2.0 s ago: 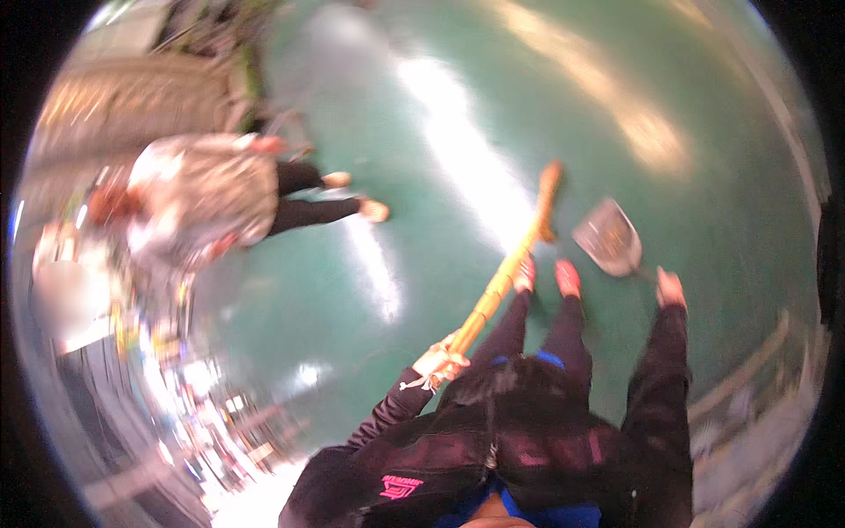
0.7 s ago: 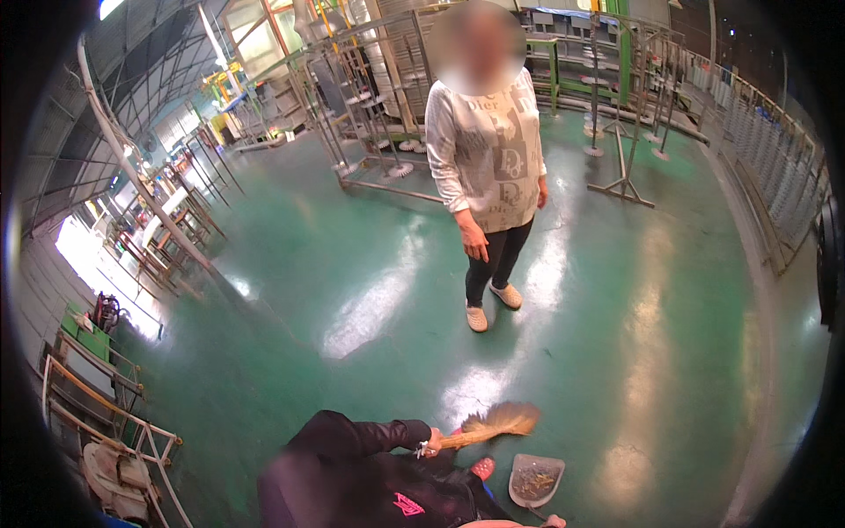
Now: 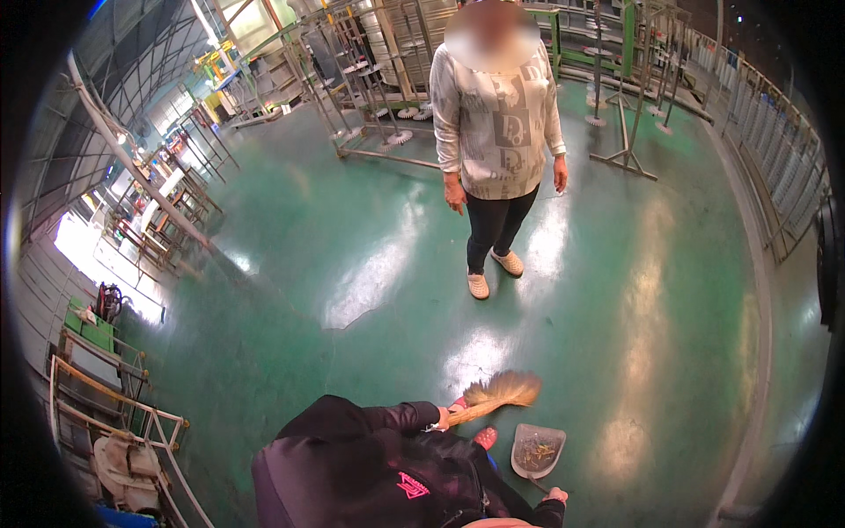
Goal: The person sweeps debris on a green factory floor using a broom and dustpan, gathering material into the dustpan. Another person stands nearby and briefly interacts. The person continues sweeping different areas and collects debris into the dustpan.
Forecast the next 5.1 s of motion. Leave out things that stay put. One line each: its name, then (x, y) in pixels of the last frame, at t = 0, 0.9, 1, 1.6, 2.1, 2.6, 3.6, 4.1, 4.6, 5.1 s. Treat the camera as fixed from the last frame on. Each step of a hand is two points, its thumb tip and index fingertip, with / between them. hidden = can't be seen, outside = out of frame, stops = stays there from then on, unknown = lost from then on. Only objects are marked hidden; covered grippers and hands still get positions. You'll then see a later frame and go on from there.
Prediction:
straw broom: (483, 405) (488, 403) (489, 403) (490, 402) (510, 352) (554, 342) (583, 317) (567, 385) (638, 340) (638, 386)
gray long-handled dustpan: (537, 451) (537, 450) (538, 450) (540, 450) (550, 439) (548, 437) (546, 442) (558, 434) (569, 435) (576, 441)
left hand: (443, 432)/(444, 423) (444, 430)/(444, 423) (444, 430)/(445, 422) (444, 433)/(445, 424) (424, 384)/(443, 359) (505, 355)/(519, 346) (545, 322)/(552, 318) (528, 363)/(535, 364) (592, 319)/(604, 315) (600, 364)/(611, 365)
right hand: (553, 492)/(553, 492) (555, 489)/(555, 488) (559, 487)/(557, 486) (554, 483)/(552, 484) (554, 490)/(552, 495) (542, 498)/(538, 504) (521, 505)/(517, 505) (532, 481)/(526, 486) (537, 478)/(530, 484) (534, 484)/(527, 486)

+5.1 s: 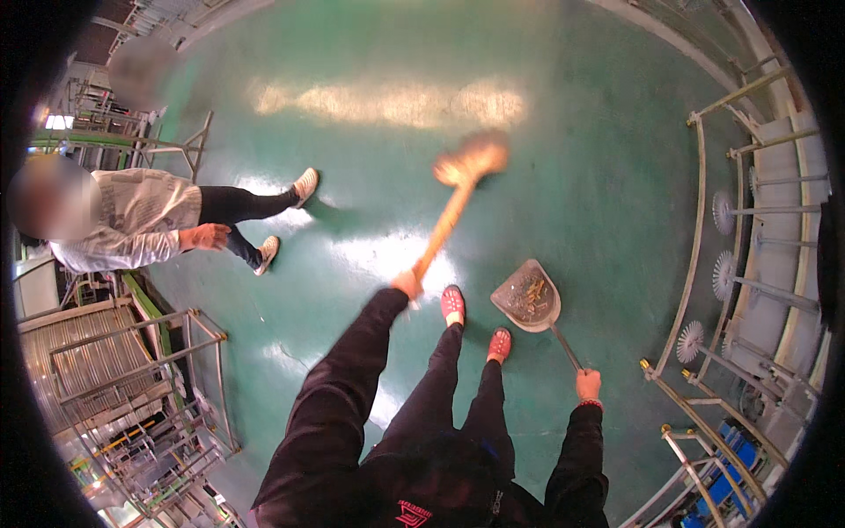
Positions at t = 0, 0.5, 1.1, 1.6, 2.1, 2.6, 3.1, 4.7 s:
straw broom: (453, 207) (491, 345) (372, 183) (553, 243) (543, 356) (475, 298) (525, 407) (340, 170)
gray long-handled dustpan: (528, 297) (538, 317) (553, 323) (559, 329) (573, 349) (575, 359) (573, 367) (563, 261)
left hand: (418, 286)/(418, 261) (435, 439)/(435, 402) (353, 260)/(353, 255) (480, 299)/(488, 277) (445, 450)/(450, 413) (433, 379)/(432, 366) (447, 477)/(448, 445) (339, 217)/(343, 217)
right hand: (582, 370)/(583, 371) (593, 363)/(598, 364) (583, 403)/(581, 410) (579, 413)/(574, 418) (575, 406)/(571, 410) (585, 418)/(584, 421) (581, 412)/(579, 413) (604, 323)/(604, 330)

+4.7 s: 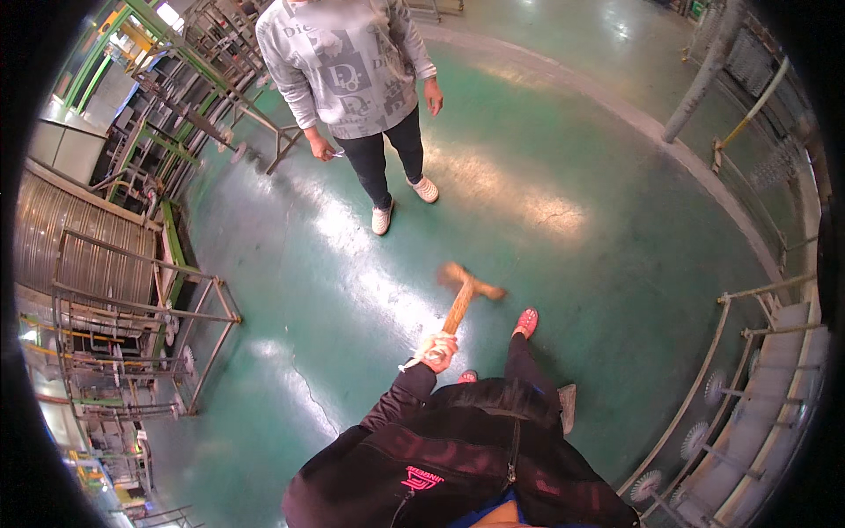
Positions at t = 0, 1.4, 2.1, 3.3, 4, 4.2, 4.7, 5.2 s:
straw broom: (461, 302) (527, 107) (519, 113) (460, 64) outside outside (436, 22) outside
gray long-handled dustpan: (568, 407) (613, 168) (624, 168) (612, 113) (600, 74) (595, 65) (580, 38) (560, 14)
left hand: (446, 335)/(449, 337) (541, 111)/(537, 115) (542, 130)/(541, 132) (486, 73)/(487, 74) (531, 3)/(537, 6) outside/(512, 3) (453, 22)/(453, 25) (516, 3)/(517, 4)
right hand: (579, 461)/(577, 466) (649, 183)/(652, 191) (667, 194)/(663, 199) (644, 117)/(642, 122) (637, 84)/(636, 87) (632, 72)/(630, 74) (607, 38)/(609, 41) (585, 9)/(587, 9)

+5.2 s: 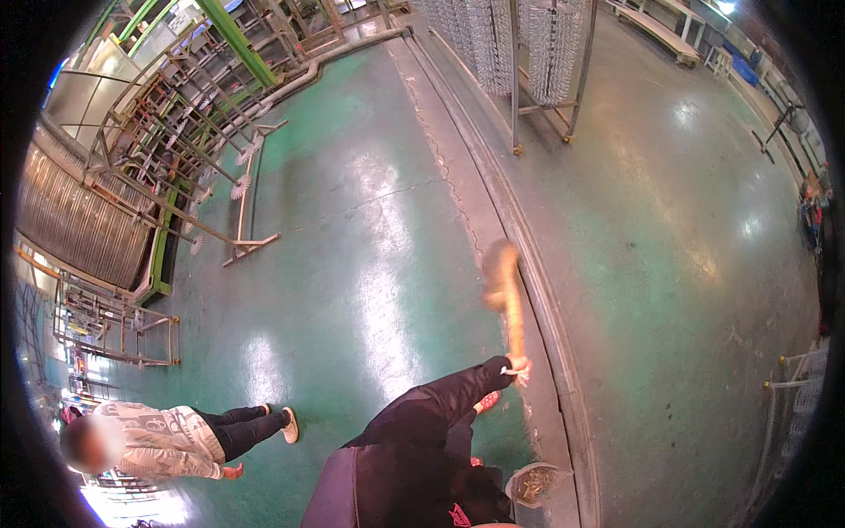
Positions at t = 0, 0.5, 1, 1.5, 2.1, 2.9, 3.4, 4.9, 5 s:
straw broom: (511, 304) (612, 400) (560, 500) (607, 441) outside (606, 496) (595, 514) outside outside
gray long-handled dustpan: (533, 484) (543, 501) (513, 522) (502, 524) (494, 519) (492, 500) (494, 490) outside outside
left hand: (531, 366)/(527, 371) (515, 412)/(524, 410) (539, 477)/(537, 476) (589, 426)/(591, 425) (544, 525)/(539, 523) (610, 479)/(611, 478) (604, 496)/(606, 495) outside outside
right hand: outside outside outside/(451, 525) (472, 501)/(473, 499) (475, 490)/(478, 488) (473, 471)/(474, 467) (460, 465)/(471, 449) outside outside

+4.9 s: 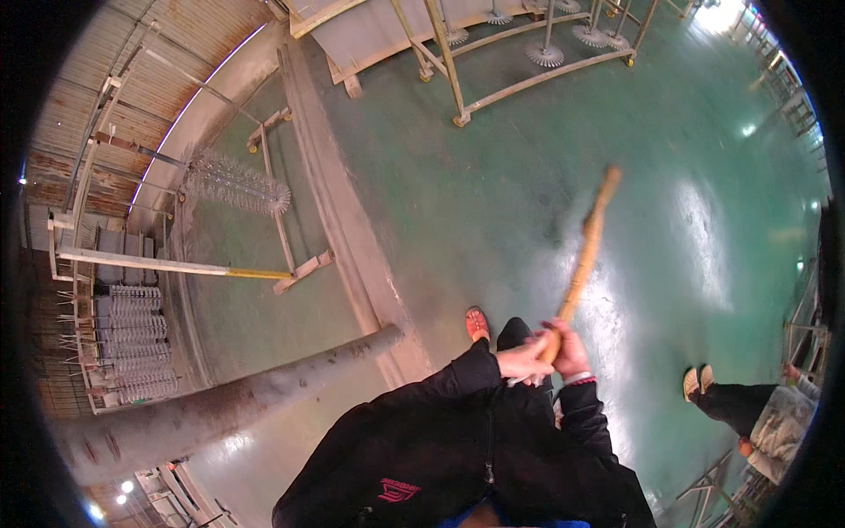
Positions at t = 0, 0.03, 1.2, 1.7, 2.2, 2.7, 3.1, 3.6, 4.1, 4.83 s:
straw broom: (585, 260) (598, 251) (417, 186) (363, 90) (394, 67) (317, 71) (361, 36) (287, 104) (293, 63) (266, 71)
left hand: (548, 368)/(552, 351) (551, 361)/(558, 338) (414, 353)/(416, 348) (362, 270)/(362, 265) (350, 271)/(353, 273) (297, 182)/(296, 182) (360, 233)/(365, 235) (332, 185)/(332, 186) (304, 200)/(312, 201) (323, 118)/(322, 127)
right hand: (551, 323)/(542, 327) (567, 314)/(560, 319) (456, 232)/(462, 232) (400, 132)/(407, 130) (392, 108)/(398, 108) (355, 76)/(359, 74) (378, 54)/(381, 55) (318, 94)/(322, 91) (304, 75)/(307, 74) (279, 80)/(281, 77)

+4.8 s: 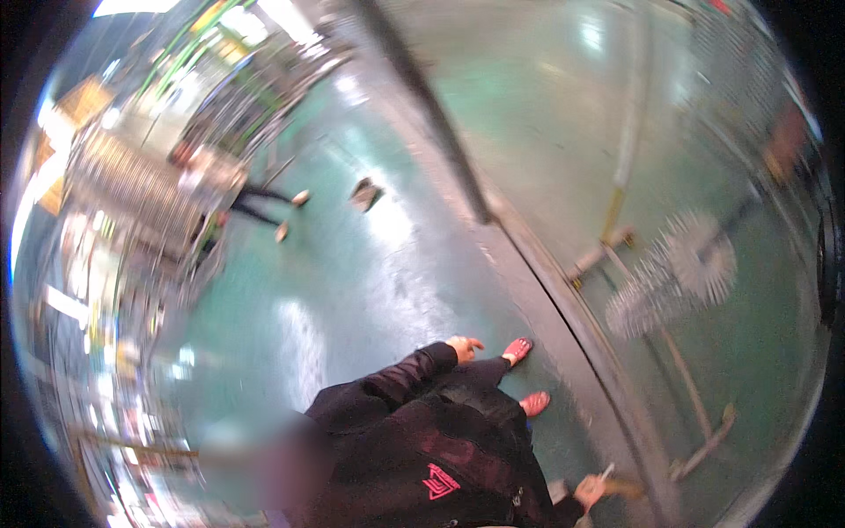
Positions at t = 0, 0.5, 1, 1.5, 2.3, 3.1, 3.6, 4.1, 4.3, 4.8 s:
straw broom: (623, 488) (525, 394) (338, 270) (313, 264) (406, 105) (374, 103) (418, 61) (415, 70) (421, 76) (444, 106)
left hand: (469, 353)/(478, 347) (407, 416)/(407, 416) (355, 332)/(356, 325) (361, 330)/(364, 331) (350, 266)/(353, 265) (332, 135)/(334, 140) (331, 141)/(331, 150) (346, 153)/(347, 156) (354, 150)/(355, 152) (355, 136)/(357, 136)
right hand: (597, 467)/(592, 471) (521, 401)/(520, 402) (381, 303)/(381, 306) (345, 255)/(348, 255) (397, 138)/(399, 137) (380, 108)/(381, 109) (413, 78)/(414, 78) (412, 75)/(413, 76) (417, 83)/(416, 84) (436, 114)/(435, 115)

